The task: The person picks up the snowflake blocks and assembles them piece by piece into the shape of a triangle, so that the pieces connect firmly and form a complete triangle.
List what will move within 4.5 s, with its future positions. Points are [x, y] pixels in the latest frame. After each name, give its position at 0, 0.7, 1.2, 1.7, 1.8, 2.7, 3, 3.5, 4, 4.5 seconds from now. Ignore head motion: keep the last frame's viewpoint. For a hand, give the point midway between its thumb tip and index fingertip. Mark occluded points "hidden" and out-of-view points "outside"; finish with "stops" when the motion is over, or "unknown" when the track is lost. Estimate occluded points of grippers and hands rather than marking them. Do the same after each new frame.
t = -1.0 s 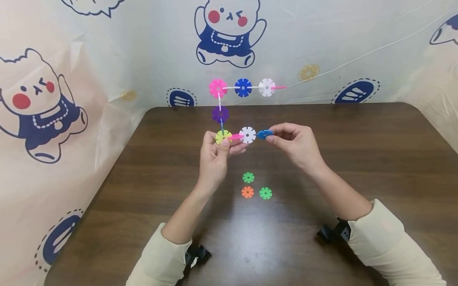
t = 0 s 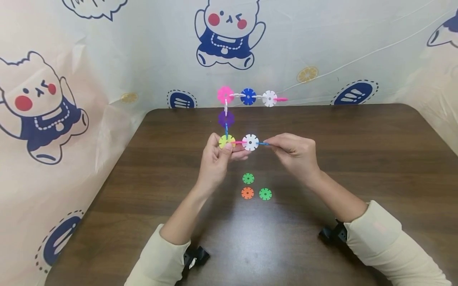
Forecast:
multicolored snowflake block chain: [226, 119] [225, 122] [213, 116] [212, 115] [213, 115] [219, 121] [223, 123] [224, 125] [226, 127] [209, 120]
light blue snowflake block: [263, 143] [260, 145] [254, 132] [255, 130] [255, 131] [260, 139] [262, 141] [263, 143] [263, 145] [250, 137]
green snowflake block: [266, 194] [266, 194] [266, 194] [265, 192] [265, 192] [278, 142] [276, 140] [276, 142] [273, 144] [262, 135]
left hand: [224, 143] [226, 148] [215, 138] [215, 137] [216, 138] [220, 142] [222, 144] [224, 147] [223, 148] [209, 141]
right hand: [259, 143] [259, 144] [260, 178] [260, 196] [259, 195] [275, 144] [274, 140] [271, 142] [269, 144] [251, 152]

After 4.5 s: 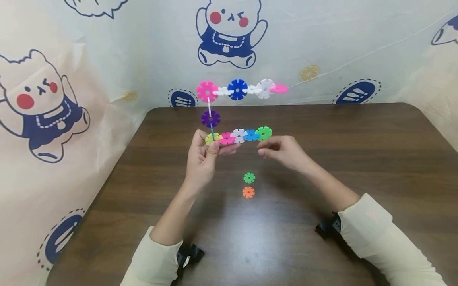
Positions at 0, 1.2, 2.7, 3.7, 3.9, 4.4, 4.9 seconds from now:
multicolored snowflake block chain: [210, 118] [207, 116] [211, 124] [218, 128] [220, 131] [205, 122] [205, 121]
light blue snowflake block: [252, 136] [249, 132] [250, 142] [257, 139] [260, 139] [248, 124] [249, 122]
green snowflake block: [264, 133] [262, 128] [262, 141] [269, 136] [272, 134] [259, 117] [261, 115]
green snowflake block: [249, 177] [265, 155] [275, 142] [281, 134] [284, 132] [272, 112] [273, 110]
left hand: [211, 140] [210, 138] [210, 145] [221, 146] [222, 149] [215, 138] [216, 136]
right hand: [252, 151] [261, 156] [272, 140] [277, 130] [279, 128] [255, 171] [246, 200]

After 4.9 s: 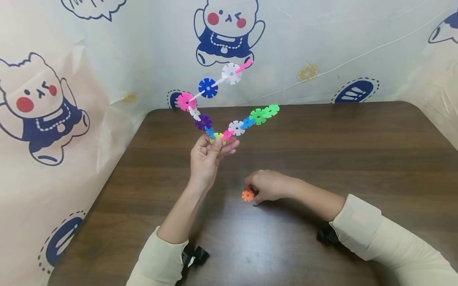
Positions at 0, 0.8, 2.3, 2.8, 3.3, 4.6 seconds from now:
multicolored snowflake block chain: [203, 122] [205, 122] [206, 124] [204, 112] [186, 129] [177, 135]
light blue snowflake block: [248, 122] [249, 124] [250, 133] [242, 134] [227, 145] [223, 147]
green snowflake block: [258, 116] [260, 119] [263, 129] [254, 132] [239, 141] [234, 141]
green snowflake block: [270, 111] [273, 115] [275, 127] [267, 131] [251, 140] [247, 138]
orange snowflake block: [248, 195] [253, 195] [290, 124] [281, 130] [266, 138] [260, 133]
left hand: [214, 137] [214, 138] [213, 142] [212, 136] [232, 139] [235, 143]
right hand: [246, 200] [247, 193] [285, 122] [276, 129] [261, 136] [254, 140]

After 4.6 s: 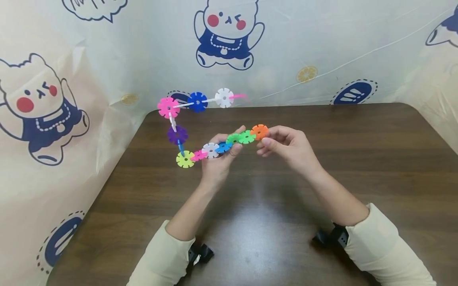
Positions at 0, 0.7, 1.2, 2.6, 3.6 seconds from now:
multicolored snowflake block chain: [177, 135] [199, 144] [231, 162] [251, 185] [251, 187]
light blue snowflake block: [223, 147] [245, 142] [268, 147] [276, 164] [274, 168]
green snowflake block: [234, 141] [256, 134] [276, 137] [276, 152] [274, 156]
green snowflake block: [247, 137] [269, 128] [286, 129] [277, 142] [275, 146]
orange snowflake block: [260, 133] [283, 120] [298, 117] [278, 130] [276, 134]
left hand: [234, 142] [232, 140] [205, 124] [250, 154] [252, 159]
right hand: [254, 140] [275, 121] [289, 121] [273, 130] [269, 136]

